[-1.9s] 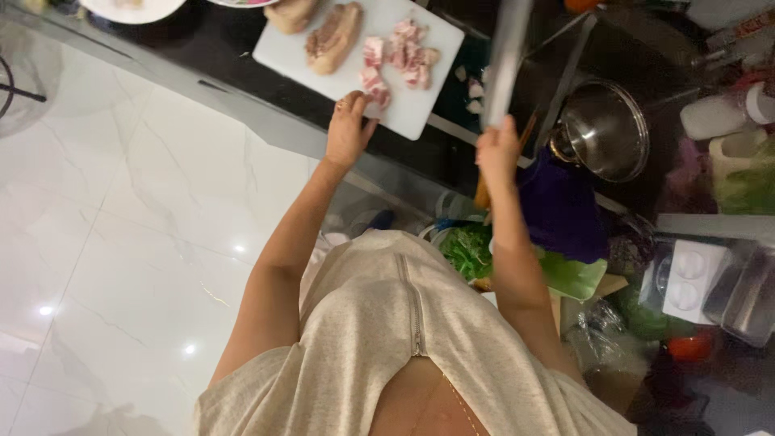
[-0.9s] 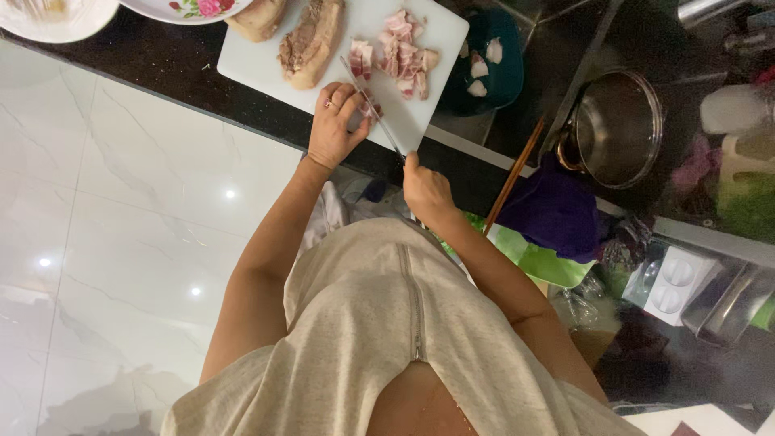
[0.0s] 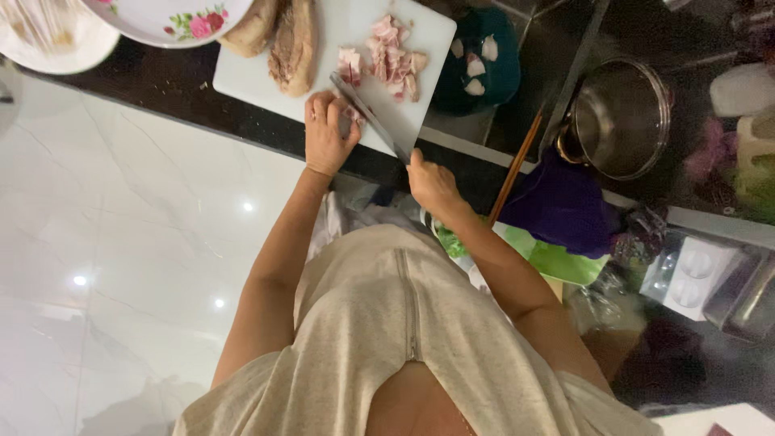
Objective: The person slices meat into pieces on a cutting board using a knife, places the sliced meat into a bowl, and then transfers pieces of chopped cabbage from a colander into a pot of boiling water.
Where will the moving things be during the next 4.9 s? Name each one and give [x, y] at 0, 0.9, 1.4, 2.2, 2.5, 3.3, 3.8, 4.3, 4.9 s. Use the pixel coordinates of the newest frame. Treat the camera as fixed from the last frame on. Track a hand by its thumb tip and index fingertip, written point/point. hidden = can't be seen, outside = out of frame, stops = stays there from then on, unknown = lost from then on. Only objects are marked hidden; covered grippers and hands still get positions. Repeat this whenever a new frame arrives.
steel cleaver with wooden handle: [374, 120] [425, 91] [509, 101] [616, 202] [612, 223] [594, 165] [510, 104] [441, 91] [407, 92]
short slab of boiled pork: [294, 46] [294, 46] [294, 46] [294, 46] [294, 46] [294, 46] [403, 85] [410, 81] [387, 80]
pile of chopped pork: [395, 56] [443, 64] [500, 74] stops
left hand: [353, 124]/[344, 104] [374, 72]/[366, 27] [409, 63]/[420, 37] [462, 158]/[467, 153] [467, 166]/[469, 163] [480, 126]/[488, 105] [373, 116]/[377, 83] [369, 111]/[383, 90] [394, 102]/[400, 79]
right hand: [409, 170]/[416, 160] [439, 147]/[445, 144] [489, 147]/[499, 145] [575, 244]/[578, 240] [577, 255]/[579, 252] [548, 215]/[557, 208] [496, 161]/[500, 155] [454, 158]/[461, 142] [434, 152]/[436, 138]

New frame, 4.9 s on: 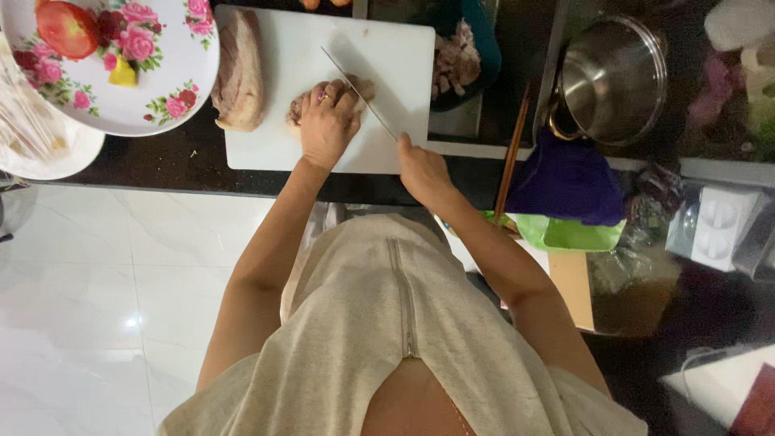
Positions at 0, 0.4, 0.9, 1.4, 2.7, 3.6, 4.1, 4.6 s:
steel cleaver with wooden handle: [367, 102] [381, 114] [374, 118] [369, 106] [375, 131] [373, 107] [381, 125] [380, 120]
right hand: [407, 155]/[407, 141] [422, 169]/[420, 149] [414, 180]/[415, 160] [409, 165]/[410, 144] [412, 196]/[412, 170] [416, 166]/[415, 142] [418, 187]/[419, 167] [410, 175]/[416, 157]

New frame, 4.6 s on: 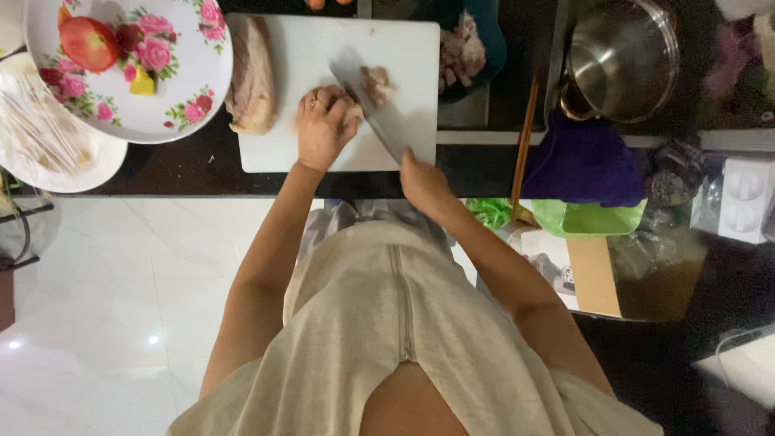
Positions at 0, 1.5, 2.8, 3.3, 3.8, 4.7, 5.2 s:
steel cleaver with wooden handle: [372, 116] [337, 68] [467, 57] [365, 128] [330, 81] [371, 142] [326, 85]
left hand: [354, 119]/[349, 99] [355, 128]/[353, 111] [342, 130]/[338, 104] [344, 125]/[341, 105] [345, 124]/[345, 108] [344, 130]/[340, 112] [345, 134]/[348, 120]
right hand: [405, 170]/[410, 152] [378, 134]/[379, 124] [470, 116]/[481, 111] [406, 181]/[404, 165] [378, 141]/[373, 121] [406, 190]/[412, 173] [377, 151]/[374, 127]

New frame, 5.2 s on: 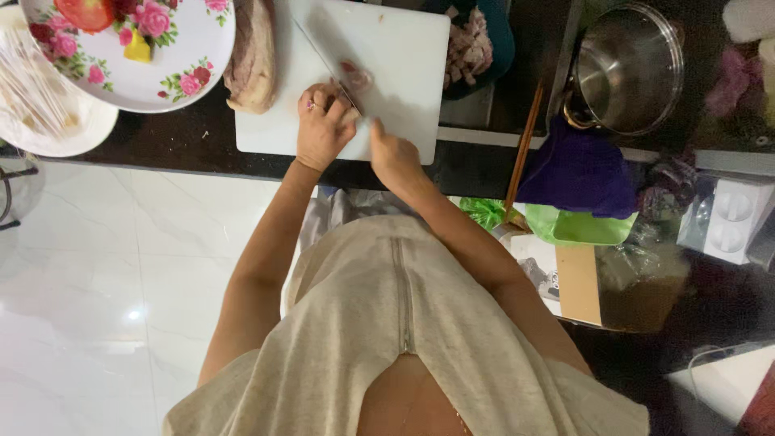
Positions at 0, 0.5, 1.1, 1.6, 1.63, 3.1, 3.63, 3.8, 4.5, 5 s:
steel cleaver with wooden handle: [333, 73] [355, 105] [383, 114] [374, 122] [370, 113] [396, 123] [395, 121] [395, 121] [389, 114] [388, 109]
short slab of boiled pork: [331, 102] [330, 107] [332, 102] [332, 103] [333, 102] [349, 98] [346, 101] [347, 100] [368, 105] [371, 108]
left hand: [348, 124]/[353, 110] [351, 117]/[347, 102] [349, 124]/[346, 104] [348, 127]/[344, 104] [348, 127]/[344, 104] [354, 116]/[343, 90] [355, 121]/[339, 85] [356, 115]/[338, 82] [365, 122]/[357, 79] [366, 120]/[366, 95]
right hand: [379, 144]/[378, 120] [393, 156]/[395, 147] [410, 174]/[418, 164] [404, 176]/[411, 166] [400, 170]/[407, 156] [420, 178]/[427, 169] [419, 177]/[427, 169] [419, 177]/[428, 165] [414, 170]/[420, 160] [413, 162]/[421, 152]

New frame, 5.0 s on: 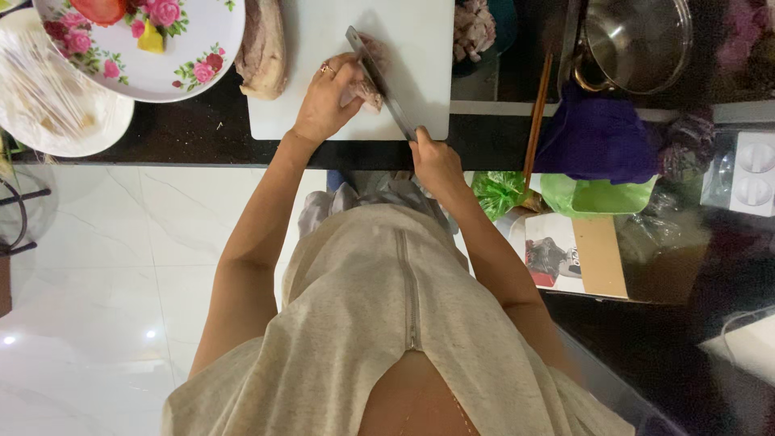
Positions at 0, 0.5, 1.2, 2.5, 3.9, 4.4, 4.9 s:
steel cleaver with wooden handle: [381, 87] [389, 85] [376, 113] [359, 96] [346, 83] [371, 103] [377, 120]
short slab of boiled pork: [363, 87] [353, 78] [345, 91] [342, 91] stops
left hand: [359, 100]/[357, 73] [358, 111]/[356, 92] [350, 96]/[344, 74] [344, 100]/[340, 76] [346, 103]/[341, 81] [344, 101]/[329, 80] [342, 104]/[336, 81]
right hand: [410, 142]/[419, 132] [416, 144]/[423, 133] [422, 173]/[421, 156] [408, 151]/[409, 140] [396, 139]/[394, 124] [410, 151]/[414, 142] [415, 166]/[420, 159]

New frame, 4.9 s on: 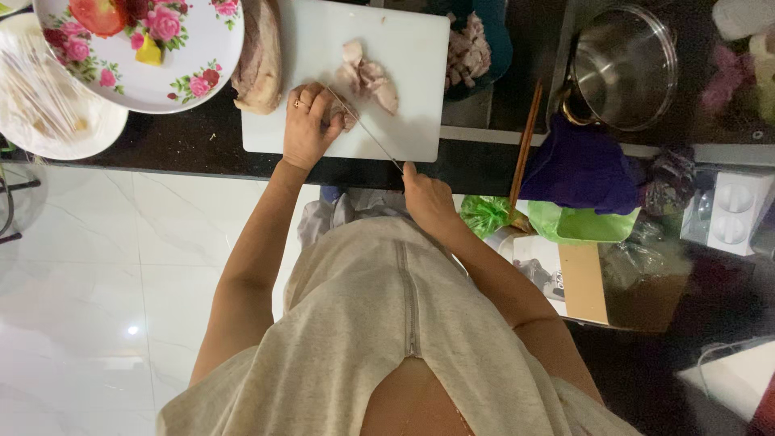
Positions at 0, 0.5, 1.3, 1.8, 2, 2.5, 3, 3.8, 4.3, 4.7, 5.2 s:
steel cleaver with wooden handle: [369, 133] [364, 113] [367, 115] [343, 90] [347, 106] [357, 115] [386, 100] [393, 106] [377, 126] [344, 79] [353, 64]
short slab of boiled pork: [335, 109] [338, 108] [335, 105] [339, 107] [332, 111] [336, 115] [345, 108] [353, 102] [355, 103] [352, 106] [352, 98]
left hand: [336, 116]/[331, 94] [336, 116]/[330, 95] [335, 120]/[329, 98] [337, 121]/[332, 95] [336, 117]/[331, 95] [337, 124]/[325, 106] [338, 106]/[336, 92] [341, 110]/[355, 82] [351, 115]/[352, 93] [351, 118]/[352, 94] [357, 114]/[352, 95]
right hand: [404, 179]/[410, 173] [396, 169]/[398, 151] [404, 170]/[411, 164] [382, 144]/[386, 136] [384, 157]/[392, 153] [392, 160]/[402, 155] [414, 152]/[424, 150] [418, 164]/[426, 156] [413, 190]/[412, 167] [383, 150]/[382, 127] [387, 116]/[387, 106]

